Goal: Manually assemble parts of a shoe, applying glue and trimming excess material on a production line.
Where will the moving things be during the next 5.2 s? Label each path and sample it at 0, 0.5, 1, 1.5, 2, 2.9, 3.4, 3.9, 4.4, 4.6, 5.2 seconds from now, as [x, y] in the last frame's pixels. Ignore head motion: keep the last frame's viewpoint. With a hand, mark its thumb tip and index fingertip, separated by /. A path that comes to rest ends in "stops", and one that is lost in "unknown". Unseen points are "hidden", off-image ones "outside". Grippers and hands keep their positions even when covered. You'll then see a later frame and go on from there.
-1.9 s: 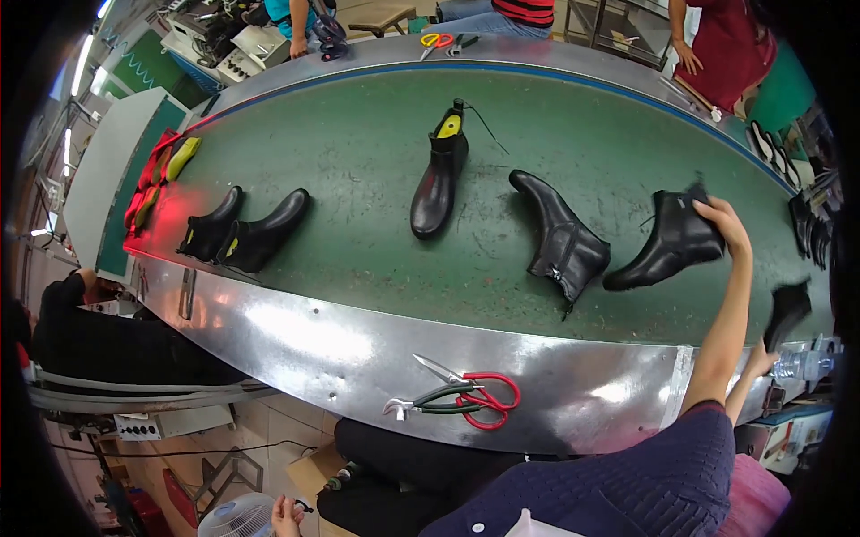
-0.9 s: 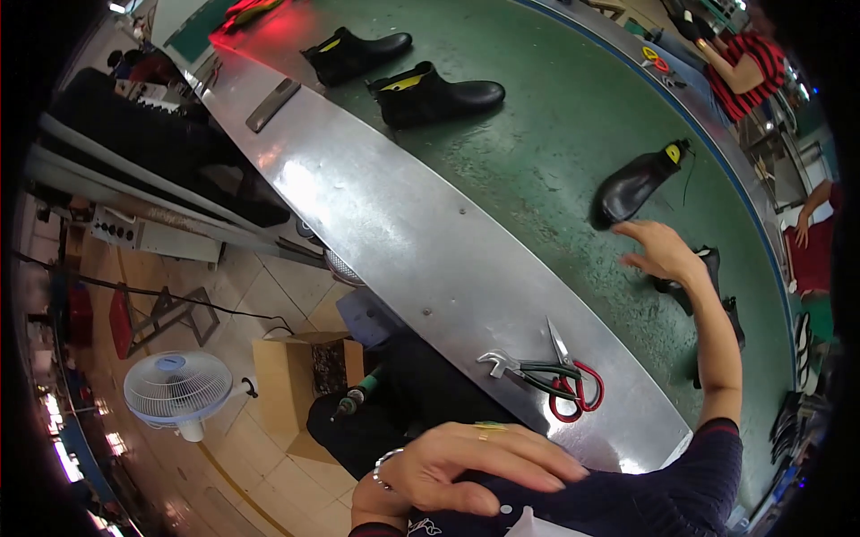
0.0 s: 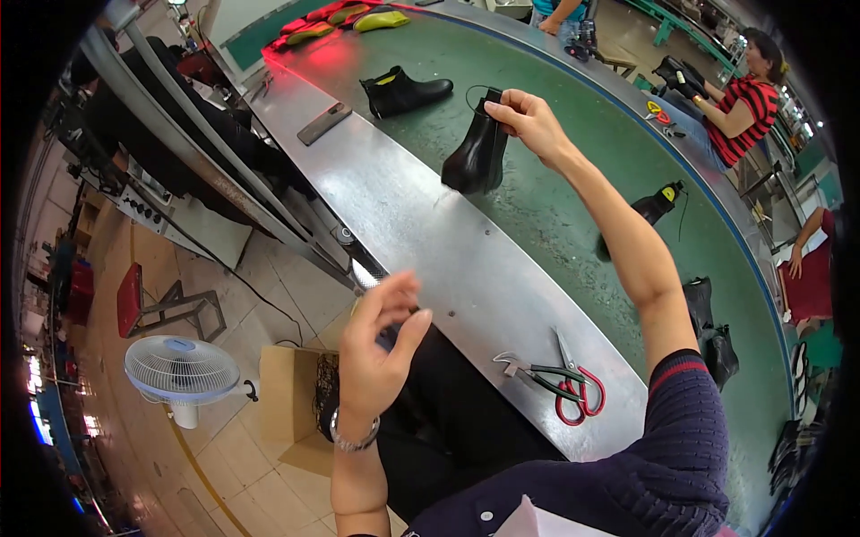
black ankle boot with white insole: [477, 150] [472, 275] [467, 260] [493, 361] [469, 325] [355, 468] [390, 428] [382, 436] [377, 441] [386, 443] [387, 441]
green-handled lasting pliers: [533, 373] [533, 373] [533, 373] [533, 373] [533, 373] [525, 356] [420, 416] [361, 407] [373, 405] [366, 408] [300, 400]
left hand: [427, 317]/[413, 280] [489, 337]/[450, 272] [485, 321]/[449, 269] [486, 404]/[488, 378] [499, 404]/[427, 314] [303, 450]/[333, 432] [349, 412]/[358, 395] [342, 396]/[342, 377] stops
right hand: [485, 107]/[493, 117] [472, 204]/[466, 224] [525, 298]/[523, 252] [517, 414]/[522, 379] [503, 394]/[504, 344] [542, 373]/[540, 342] [430, 435]/[419, 393] [371, 422]/[368, 391] [402, 424]/[379, 390] [401, 421]/[376, 390] [363, 406]/[309, 375]

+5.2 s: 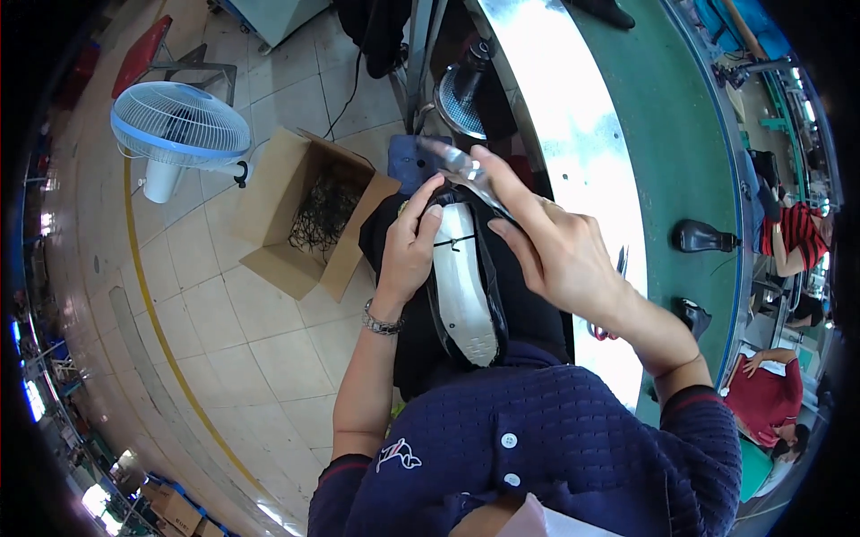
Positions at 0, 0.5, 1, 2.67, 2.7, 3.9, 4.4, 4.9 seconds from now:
black ankle boot with white insole: [465, 279] [462, 284] [462, 278] [462, 282] [462, 282] [498, 157] [514, 169] [518, 177]
green-handled lasting pliers: [473, 179] [474, 215] [568, 198] [606, 239] [606, 239] [589, 205] [588, 185] [559, 177]
red-handled scissors: [613, 298] [613, 298] [613, 298] [493, 298] [493, 298] [623, 305] stops
left hand: [436, 210]/[437, 182] [429, 207]/[432, 180] [414, 199]/[407, 179] [403, 288]/[403, 278] [380, 323]/[379, 306] [491, 132]/[481, 117] [509, 152]/[480, 120] [516, 207]/[509, 142]
right hand: [497, 225]/[479, 155] [488, 237]/[465, 173] [554, 224]/[569, 182] [491, 313]/[489, 335] [490, 314]/[489, 336] [566, 224]/[587, 204] [585, 204]/[572, 164] [557, 204]/[552, 160]

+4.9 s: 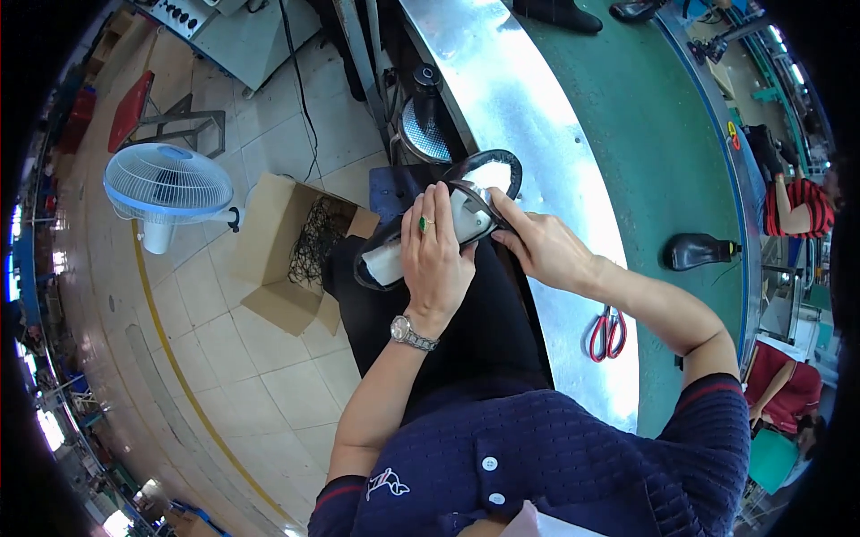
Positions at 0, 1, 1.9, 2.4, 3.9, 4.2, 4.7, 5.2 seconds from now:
black ankle boot with white insole: [443, 219] [442, 212] [436, 219] [437, 222] [418, 231] [415, 235] [418, 251] [373, 311]
green-handled lasting pliers: [486, 211] [499, 145] [482, 240] [471, 234] [424, 185] [413, 197] [411, 200] [438, 343]
left hand: [463, 242]/[437, 181] [462, 229]/[446, 189] [426, 212]/[411, 181] [438, 252]/[420, 205] [411, 260]/[391, 217] [408, 260]/[393, 227] [400, 278]/[347, 208] [351, 329]/[353, 323]
right hand: [498, 236]/[487, 190] [499, 187]/[492, 141] [492, 252]/[470, 214] [496, 266]/[477, 218] [448, 237]/[425, 177] [436, 245]/[423, 177] [449, 237]/[426, 183] [465, 355]/[453, 311]

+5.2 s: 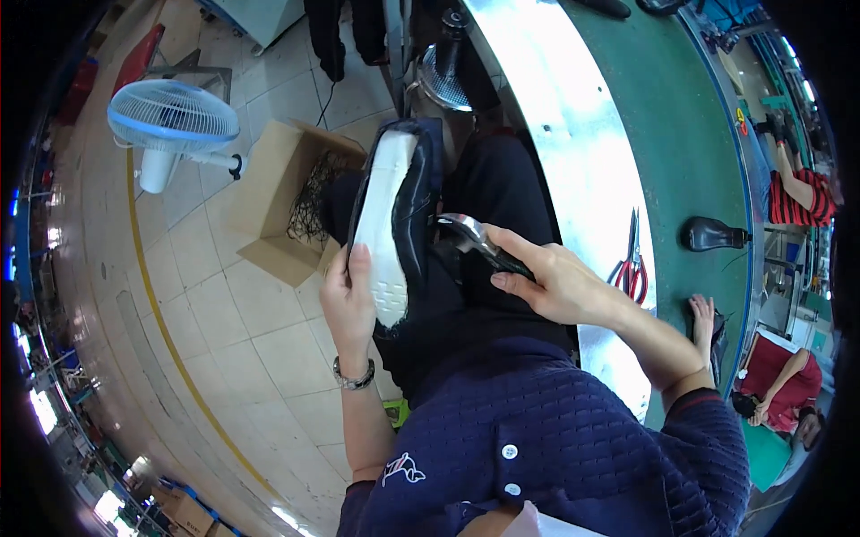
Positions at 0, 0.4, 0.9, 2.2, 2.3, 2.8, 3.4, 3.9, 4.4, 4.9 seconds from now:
black ankle boot with white insole: [394, 226] [417, 228] [424, 228] [415, 235] [431, 221] [449, 226] [443, 216] [456, 223] [436, 224] [427, 233]
green-handled lasting pliers: [481, 242] [413, 261] [423, 257] [420, 223] [441, 263] [482, 250] [432, 199] [439, 169] [389, 325] [407, 346]
left hand: [365, 248]/[365, 248] [401, 265]/[388, 247] [391, 212]/[404, 184] [366, 243]/[408, 215] [366, 240]/[437, 224] [434, 244]/[415, 200] [447, 242]/[438, 189] [421, 242]/[415, 199] [469, 310]/[413, 231] [462, 337]/[458, 291]
right hand: [501, 273]/[487, 223] [472, 276]/[415, 237] [468, 278]/[424, 240] [473, 245]/[427, 209] [510, 257]/[437, 241] [523, 252]/[450, 248] [477, 203]/[407, 184] [479, 198]/[444, 156] [461, 304]/[379, 294] [475, 325]/[395, 311]

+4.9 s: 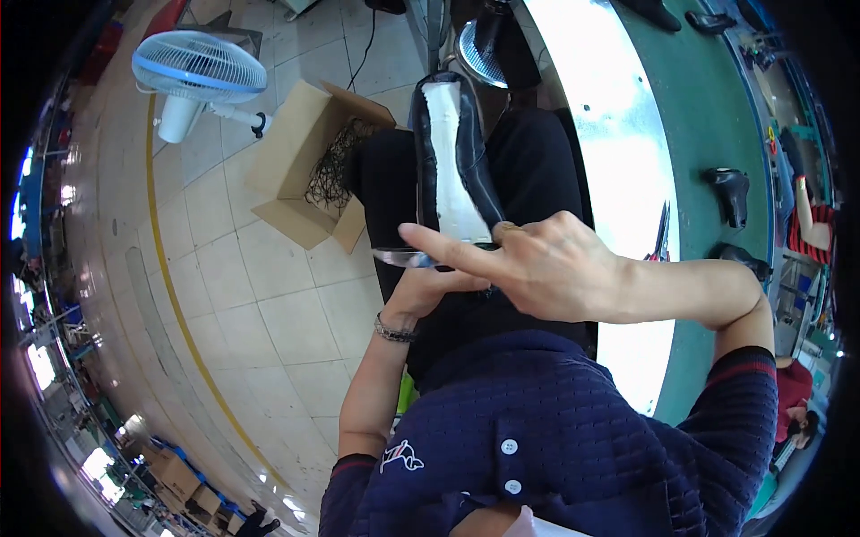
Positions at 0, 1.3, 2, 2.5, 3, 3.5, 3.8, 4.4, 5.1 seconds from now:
black ankle boot with white insole: [454, 175] [494, 142] [524, 141] [634, 58] [641, 37] [644, 58] [665, 56] [649, 35] [456, 163]
green-handled lasting pliers: [423, 258] hidden [657, 186] stops
left hand: [479, 288]/[479, 239] [485, 214]/[496, 131] [509, 185]/[518, 143] [598, 67]/[607, 61] [652, 106]/[629, 39] [630, 121]/[636, 24] [637, 126]/[629, 21] [656, 84]/outside [499, 236]/[472, 184]

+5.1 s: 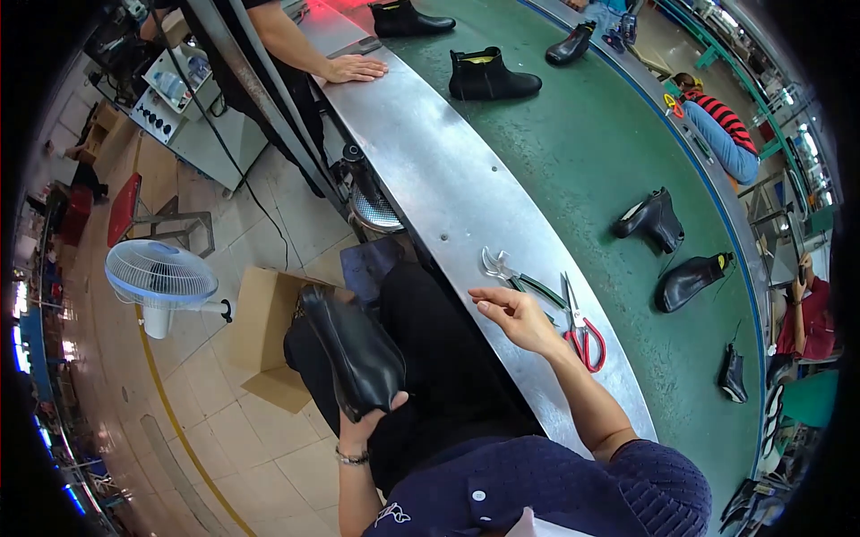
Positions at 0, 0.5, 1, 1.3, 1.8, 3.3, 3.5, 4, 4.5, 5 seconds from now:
black ankle boot with white insole: [352, 352] [393, 373] [374, 376] [378, 385] [378, 390] hidden hidden [397, 352] [391, 351] [424, 370]
green-handled lasting pliers: [519, 279] [506, 276] [470, 364] [429, 408] [425, 410] [512, 384] [516, 383] [507, 387] [503, 385] [496, 381]
left hand: [406, 399]/[373, 362] [408, 447]/[352, 351] [366, 351]/[355, 326] [371, 359]/[367, 348] [379, 365]/[368, 359] [407, 315]/[390, 304] [405, 315]/[388, 306] [391, 315]/[379, 310] [386, 315]/[370, 310] [415, 338]/[402, 319]
right hand: [479, 306]/[470, 295] [510, 294]/[515, 262] [477, 379]/[465, 359] [428, 400]/[436, 422] [420, 422]/[474, 425] [465, 377]/[469, 396] [464, 380]/[471, 401] [458, 382]/[467, 404] [454, 385]/[464, 402] [470, 397]/[474, 394]

